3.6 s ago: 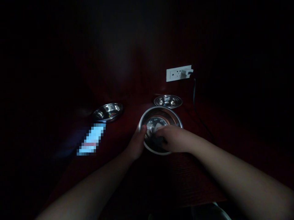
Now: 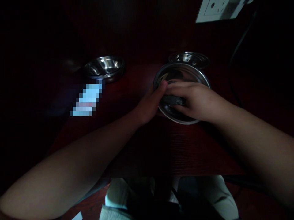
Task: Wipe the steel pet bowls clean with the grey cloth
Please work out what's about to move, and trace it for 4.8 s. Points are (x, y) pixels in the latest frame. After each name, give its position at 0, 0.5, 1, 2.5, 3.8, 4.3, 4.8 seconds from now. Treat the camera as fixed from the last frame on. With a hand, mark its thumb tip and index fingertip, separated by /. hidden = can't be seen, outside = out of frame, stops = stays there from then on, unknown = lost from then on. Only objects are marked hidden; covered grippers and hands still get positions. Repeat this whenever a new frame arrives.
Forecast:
deep steel bowl: (182, 93) (182, 95) (179, 96) (184, 98) (179, 94) (185, 93) (189, 95)
grey cloth: (173, 100) (173, 88) (175, 90) (172, 97) (178, 93) (172, 107) (178, 84)
left hand: (166, 79)/(174, 77) (168, 81)/(175, 79) (163, 83)/(168, 82) (167, 82)/(172, 81) (166, 83)/(167, 79) (171, 86)/(172, 74) (176, 87)/(176, 73)
right hand: (174, 105)/(158, 97) (177, 92)/(169, 88) (185, 92)/(175, 91) (170, 102)/(160, 93) (187, 99)/(181, 99) (170, 111)/(163, 107) (178, 95)/(174, 89)

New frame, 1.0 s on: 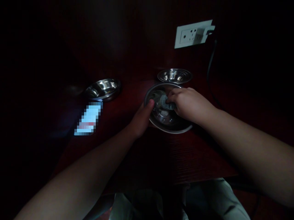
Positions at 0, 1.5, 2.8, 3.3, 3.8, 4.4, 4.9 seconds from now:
deep steel bowl: (169, 108) (172, 110) (167, 107) (171, 107) (174, 108) (164, 105) (163, 99)
grey cloth: (166, 103) (163, 110) (169, 104) (164, 118) (165, 99) (164, 96) (159, 113)
left hand: (153, 100)/(159, 97) (155, 99)/(161, 96) (155, 100)/(156, 95) (158, 103)/(159, 92) (161, 104)/(162, 91) (157, 102)/(152, 88) (153, 100)/(146, 84)
right hand: (174, 104)/(166, 103) (162, 114)/(152, 107) (177, 109)/(173, 110) (163, 122)/(156, 119) (167, 108)/(162, 104) (171, 97)/(166, 96) (160, 116)/(155, 113)

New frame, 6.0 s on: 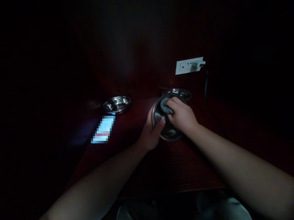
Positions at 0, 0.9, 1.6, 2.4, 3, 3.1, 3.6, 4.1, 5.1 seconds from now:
grey cloth: (166, 106) (164, 125) (162, 128) (162, 128) (162, 128) (162, 128) (162, 128) (162, 128) (161, 122)
left hand: (164, 119)/(157, 104) (160, 118)/(152, 105) (159, 116)/(155, 106) (159, 115)/(156, 107) (158, 114)/(157, 108) (158, 114)/(157, 108) (158, 114)/(157, 109) (157, 114)/(158, 109) (155, 112)/(157, 107)
right hand: (169, 112)/(163, 107) (167, 127)/(162, 126) (163, 131)/(158, 129) (162, 131)/(157, 128) (162, 131)/(156, 128) (162, 131)/(156, 128) (161, 131)/(156, 128) (161, 131)/(155, 128) (159, 127)/(154, 121)

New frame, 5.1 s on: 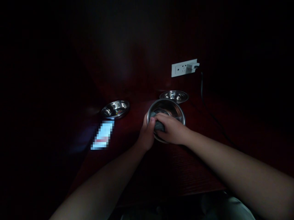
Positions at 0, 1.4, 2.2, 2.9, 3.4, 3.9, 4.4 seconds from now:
deep steel bowl: (166, 120) (162, 117) (160, 115) (167, 120) (169, 121) (167, 119) (164, 117)
grey cloth: (159, 125) (164, 107) (164, 120) (162, 123) (161, 114) (169, 102) (173, 103)
left hand: (153, 116)/(154, 111) (154, 117)/(151, 107) (155, 118)/(147, 107) (156, 119)/(154, 109) (158, 120)/(156, 109) (158, 120)/(155, 109) (157, 119)/(152, 109)
right hand: (158, 130)/(152, 125) (164, 115)/(163, 105) (165, 123)/(165, 123) (160, 129)/(158, 127) (161, 120)/(160, 118) (172, 108)/(168, 105) (174, 108)/(172, 104)

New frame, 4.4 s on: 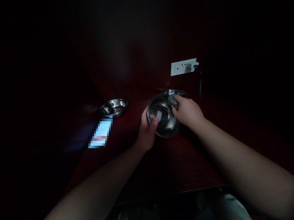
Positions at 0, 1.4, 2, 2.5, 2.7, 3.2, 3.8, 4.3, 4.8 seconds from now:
deep steel bowl: (164, 115) (167, 117) (171, 118) (165, 114) (164, 114) (165, 115) (167, 118) (168, 118) (171, 120)
grey cloth: (173, 101) (162, 125) (163, 110) (168, 110) (167, 114) (163, 123) (164, 127) (160, 122) (165, 110)
left hand: (157, 116)/(152, 106) (158, 119)/(153, 106) (167, 125)/(158, 107) (161, 121)/(152, 106) (161, 121)/(152, 106) (162, 121)/(152, 106) (162, 121)/(154, 107) (156, 118)/(156, 111) (158, 118)/(158, 108)
right hand: (174, 106)/(171, 102) (159, 129)/(157, 128) (163, 116)/(163, 114) (169, 112)/(168, 109) (168, 117)/(167, 115) (162, 128)/(161, 126) (162, 134)/(158, 133) (159, 130)/(155, 128) (160, 112)/(162, 111)

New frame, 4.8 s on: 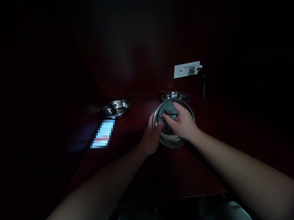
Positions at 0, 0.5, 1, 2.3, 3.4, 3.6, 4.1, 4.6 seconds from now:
deep steel bowl: (174, 123) (166, 118) (165, 118) (173, 123) stops
grey cloth: (168, 113) (175, 104) (170, 119) (162, 119) (162, 122) (162, 122) (162, 121) (164, 116)
left hand: (161, 121)/(161, 111) (157, 118)/(154, 109) (160, 120)/(154, 110) (160, 120)/(160, 112) (161, 120)/(159, 112) (161, 121)/(159, 113) (161, 121)/(160, 113) (163, 122)/(162, 114)
right hand: (163, 115)/(165, 113) (174, 110)/(174, 105) (171, 124)/(170, 123) (161, 126)/(162, 125) (160, 127)/(161, 127) (161, 128)/(161, 127) (161, 128)/(161, 127) (162, 121)/(164, 120)

